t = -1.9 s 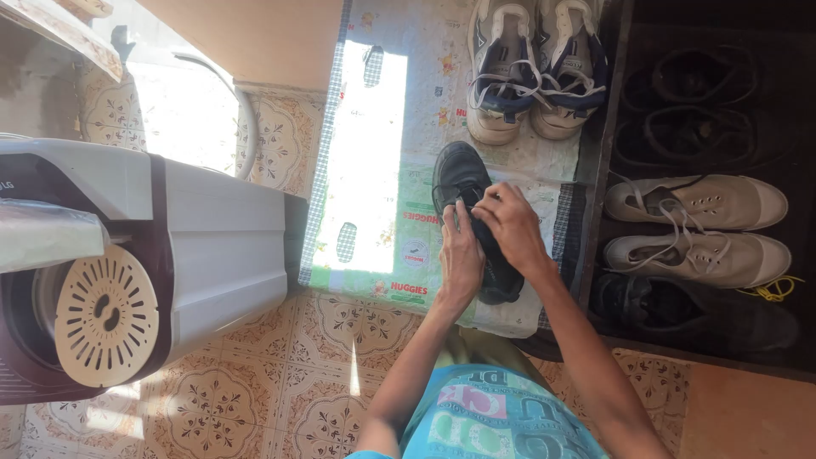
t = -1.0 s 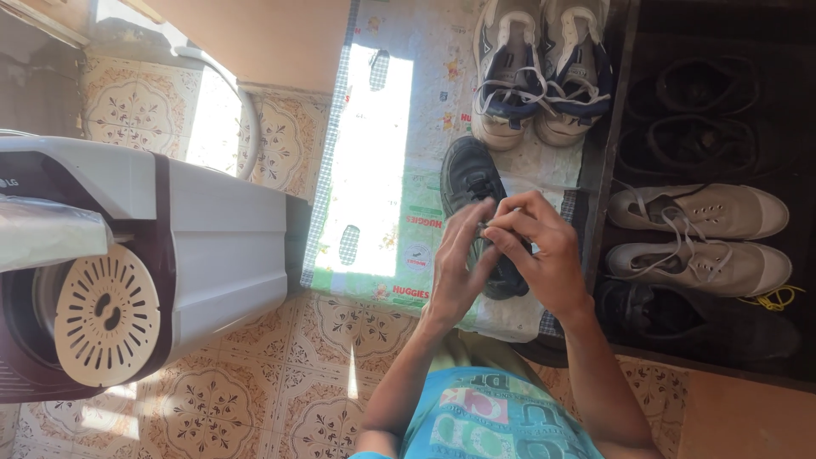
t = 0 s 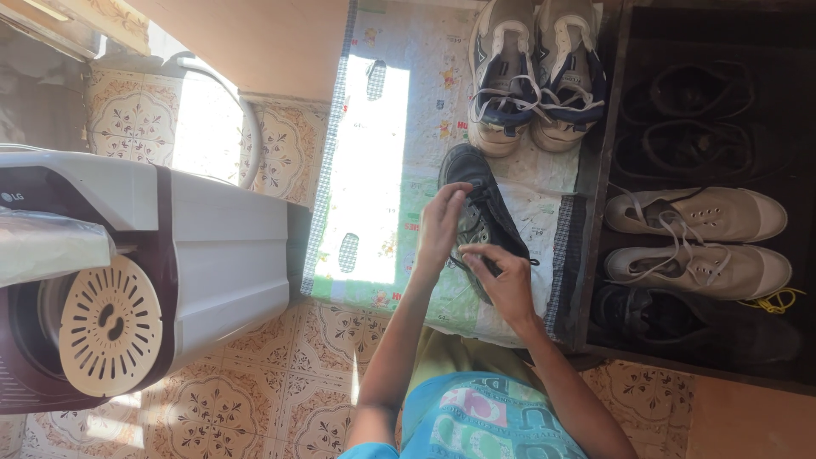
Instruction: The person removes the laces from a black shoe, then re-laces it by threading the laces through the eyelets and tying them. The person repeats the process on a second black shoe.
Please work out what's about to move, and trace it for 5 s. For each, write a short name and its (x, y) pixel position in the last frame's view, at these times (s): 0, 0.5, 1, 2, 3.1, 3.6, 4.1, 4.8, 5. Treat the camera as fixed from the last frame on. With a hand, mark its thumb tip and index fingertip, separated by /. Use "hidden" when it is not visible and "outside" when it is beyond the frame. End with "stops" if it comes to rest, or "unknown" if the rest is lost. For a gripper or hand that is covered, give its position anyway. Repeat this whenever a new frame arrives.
black shoelace: (472, 223) (476, 204) (462, 231) (439, 242) (369, 181) (457, 203) (462, 216) (445, 210) (443, 208)
left hand: (456, 194)/(464, 188) (473, 198)/(480, 185) (482, 198)/(493, 199) (496, 255)/(493, 207) (273, 186)/(292, 183) (454, 214)/(452, 202) (459, 222)/(461, 218) (411, 207)/(419, 198) (434, 212)/(439, 202)
right hand: (468, 258)/(465, 248) (496, 223)/(501, 199) (492, 254)/(495, 234) (490, 221)/(488, 217) (485, 227)/(487, 213) (482, 213)/(480, 202) (482, 237)/(485, 206) (492, 238)/(495, 221) (486, 247)/(493, 224)

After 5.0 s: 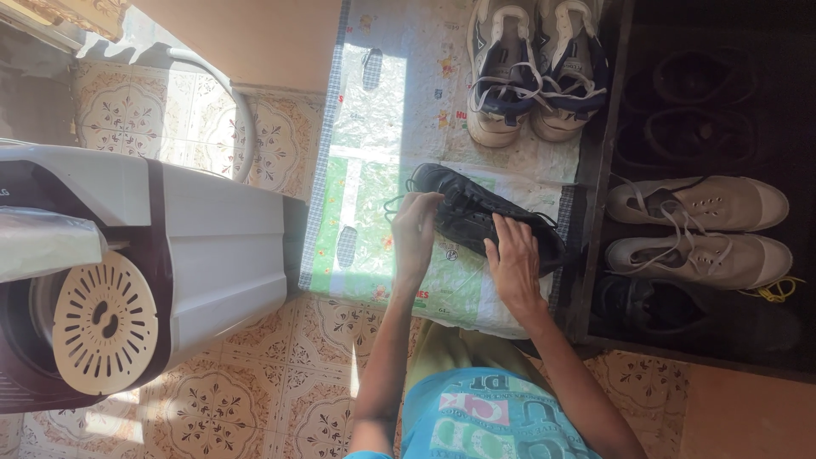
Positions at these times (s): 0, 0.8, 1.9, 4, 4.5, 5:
black shoelace: (444, 200) (403, 200) (437, 218) (530, 224) (514, 183) (516, 185)
left hand: (434, 204)/(440, 194) (469, 201)/(471, 206) (382, 237)/(396, 248) (447, 221)/(438, 208) (478, 238)/(451, 206) (466, 236)/(458, 217)
right hand: (487, 238)/(494, 215) (503, 225)/(487, 190) (507, 216)/(507, 189) (714, 152)/(706, 147) (477, 213)/(470, 205) (466, 229)/(466, 218)

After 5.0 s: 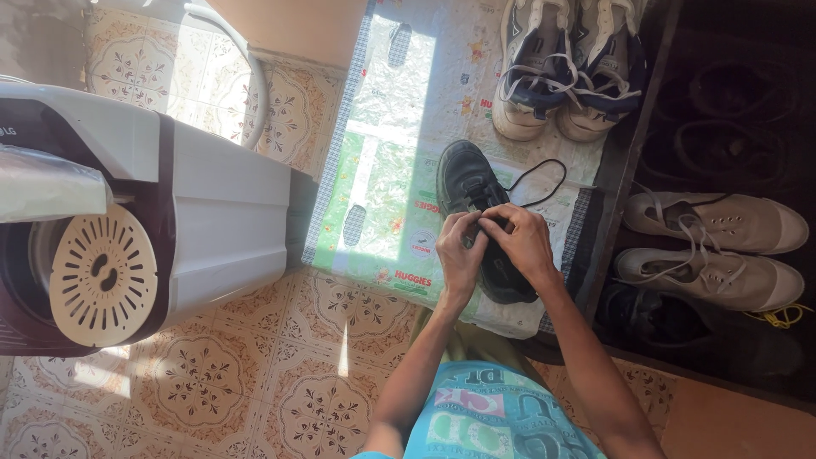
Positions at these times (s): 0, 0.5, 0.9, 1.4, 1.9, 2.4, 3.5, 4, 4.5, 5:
black shoe: (485, 217) (484, 216) (485, 221) (490, 222) (490, 222) (492, 221) (496, 229) (496, 227) (490, 234) (489, 227)
black shoelace: (541, 185) (542, 184) (543, 183) (523, 188) (396, 189) (412, 221) (421, 222) (425, 182) (521, 171) (484, 180)
left hand: (483, 231)/(477, 211) (478, 225)/(469, 210) (466, 230)/(467, 211) (504, 246)/(501, 190) (265, 219)/(274, 210) (486, 213)/(492, 202) (514, 203)/(512, 189) (361, 188)/(374, 177) (497, 202)/(501, 207) (468, 180)/(477, 190)
right hand: (483, 224)/(484, 214) (483, 223)/(483, 215) (494, 208)/(491, 200) (513, 216)/(504, 213) (543, 208)/(545, 183) (501, 228)/(506, 200) (529, 184)/(531, 181) (518, 197)/(515, 197) (524, 213)/(546, 168) (513, 234)/(509, 202)

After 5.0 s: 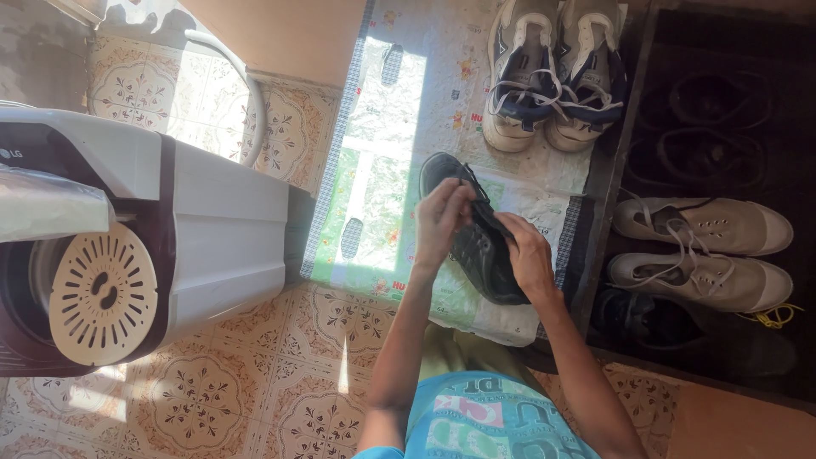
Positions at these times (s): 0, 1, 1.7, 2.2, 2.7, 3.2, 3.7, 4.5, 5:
black shoe: (479, 232) (486, 222) (486, 220) (486, 216) (487, 215) (476, 215) (482, 221) (467, 211) (467, 211)
black shoelace: (472, 186) (467, 198) (471, 201) (477, 198) (547, 233) (450, 195) (483, 211) (458, 211) (469, 203)
left hand: (457, 187)/(466, 196) (464, 220)/(463, 211) (473, 217)/(474, 212) (474, 218)/(481, 202) (521, 242)/(525, 220) (424, 211)/(444, 210) (444, 201)/(452, 197) (431, 210)/(439, 203) (472, 230)/(475, 207)
right hand: (504, 238)/(499, 208) (503, 229)/(488, 220) (488, 222)/(480, 217) (495, 215)/(493, 207) (628, 217)/(611, 213) (473, 212)/(473, 211) (519, 213)/(508, 219) (479, 221)/(474, 210) (486, 216)/(482, 199)

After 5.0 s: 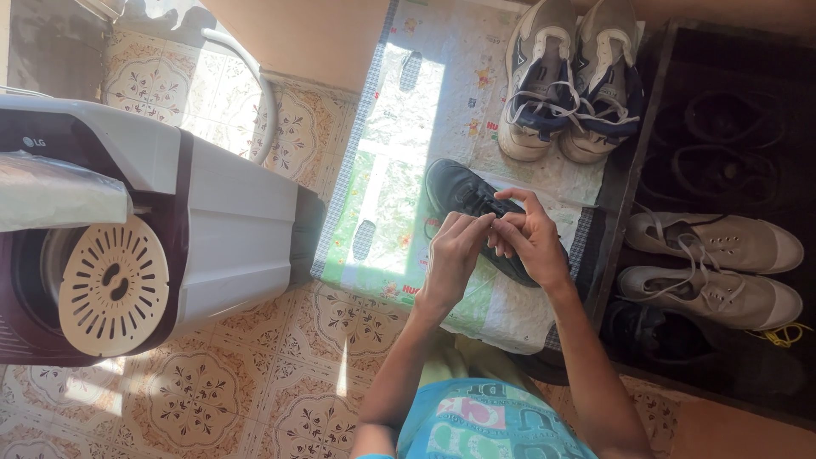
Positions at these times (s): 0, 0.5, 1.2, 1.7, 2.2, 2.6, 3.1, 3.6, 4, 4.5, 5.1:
black shoe: (482, 213) (493, 218) (487, 220) (489, 224) (484, 226) (487, 224) (493, 224) (497, 220) (500, 224) (508, 230) (522, 211)
black shoelace: (485, 207) (481, 202) (444, 225) (525, 191) (555, 211) (559, 202) (559, 202) (559, 202) (559, 202) (562, 171) (560, 182)
left hand: (485, 234)/(490, 211) (489, 216)/(488, 212) (494, 213)/(491, 212) (485, 210)/(481, 201) (473, 216)/(470, 211) (480, 216)/(478, 210) (491, 215)/(490, 209) (488, 214)/(487, 207) (494, 213)/(494, 203) (507, 170)/(509, 170) (516, 187)/(516, 182)
right hand: (499, 221)/(495, 204) (511, 218)/(507, 198) (512, 206)/(502, 201) (575, 170)/(569, 172) (684, 161)/(698, 141) (520, 248)/(499, 220) (519, 238)/(513, 226) (522, 215)/(516, 222) (519, 234)/(516, 230) (528, 235)/(529, 218) (520, 203)/(528, 177)

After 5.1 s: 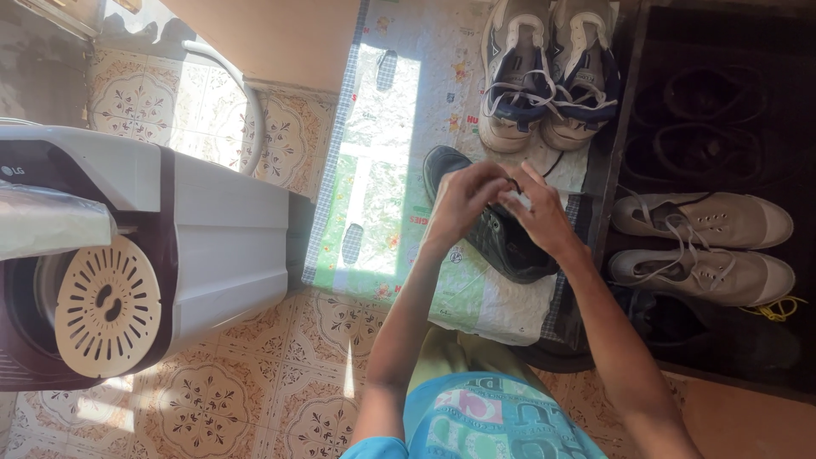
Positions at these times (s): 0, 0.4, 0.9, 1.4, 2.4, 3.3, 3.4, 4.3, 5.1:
black shoe: (492, 222) (492, 222) (492, 222) (492, 222) (476, 202) (481, 206) (483, 205) (471, 215) (468, 213)
black shoelace: (535, 176) (549, 199) (526, 193) (509, 187) (493, 180) (498, 180) (500, 179) (573, 237) (489, 230)
left hand: (496, 182)/(497, 177) (509, 206)/(509, 186) (416, 142)/(420, 140) (503, 224)/(503, 214) (464, 209)/(463, 203) (485, 220)/(471, 197) (492, 237)/(470, 198) (450, 233)/(464, 200) (454, 236)/(470, 197)
right hand: (502, 197)/(508, 171) (554, 200)/(548, 197) (660, 255)/(641, 256) (505, 206)/(496, 204) (492, 229)/(487, 206) (488, 215)/(483, 213) (488, 213)/(486, 211) outside (488, 238)/(490, 235)

